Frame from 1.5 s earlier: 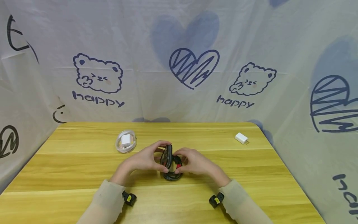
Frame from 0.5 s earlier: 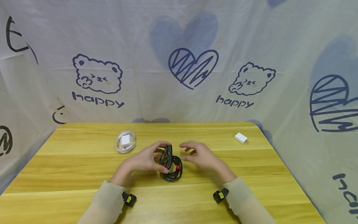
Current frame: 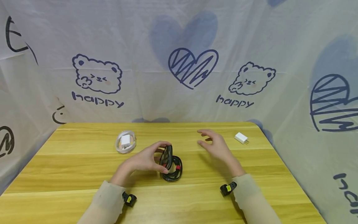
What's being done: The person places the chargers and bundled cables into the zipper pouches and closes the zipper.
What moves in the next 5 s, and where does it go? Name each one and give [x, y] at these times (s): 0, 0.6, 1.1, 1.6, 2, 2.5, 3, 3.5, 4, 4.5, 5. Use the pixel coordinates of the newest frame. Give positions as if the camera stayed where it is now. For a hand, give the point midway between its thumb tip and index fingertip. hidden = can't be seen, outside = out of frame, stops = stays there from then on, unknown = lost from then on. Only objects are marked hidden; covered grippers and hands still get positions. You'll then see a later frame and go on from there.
white USB wall charger: [241, 138] [241, 137] [241, 137] [239, 138] [238, 139] [237, 141] [235, 142] [231, 138] [223, 132] [212, 131] [200, 137]
right hand: [195, 135] [220, 129] [232, 133] [232, 137] [232, 137] [231, 139] [230, 139] [227, 135] [220, 129] [209, 130] [197, 136]

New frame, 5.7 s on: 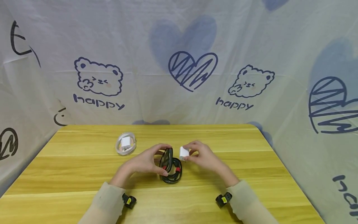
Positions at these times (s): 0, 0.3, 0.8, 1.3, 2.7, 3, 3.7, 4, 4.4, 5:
black zipper pouch with clear lid: [168, 164] [168, 164] [168, 164] [169, 164] [173, 169] [173, 169] [175, 168] [177, 167] [177, 168] [176, 170]
white USB wall charger: [184, 153] [179, 160] [176, 164] [175, 165] [173, 166] [173, 168] [175, 167] [178, 165] [177, 167] [176, 169]
left hand: [170, 157] [170, 157] [170, 157] [171, 157] [174, 164] [174, 166] [172, 167] [170, 166] [173, 168] [171, 171]
right hand: [182, 151] [177, 156] [175, 160] [173, 161] [178, 154] [177, 157] [180, 158] [181, 156] [180, 159] [181, 155]

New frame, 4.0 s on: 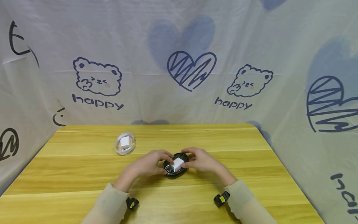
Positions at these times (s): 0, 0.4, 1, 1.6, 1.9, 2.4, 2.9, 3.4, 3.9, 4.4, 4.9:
left hand: [169, 166] [172, 168] [170, 170] [170, 171] [170, 171] [171, 172] [171, 172] [171, 171] [171, 171] [175, 170] [177, 170]
right hand: [180, 156] [179, 159] [180, 155] [182, 158] [183, 160] [185, 163] [187, 163] [189, 166] [188, 165] stops

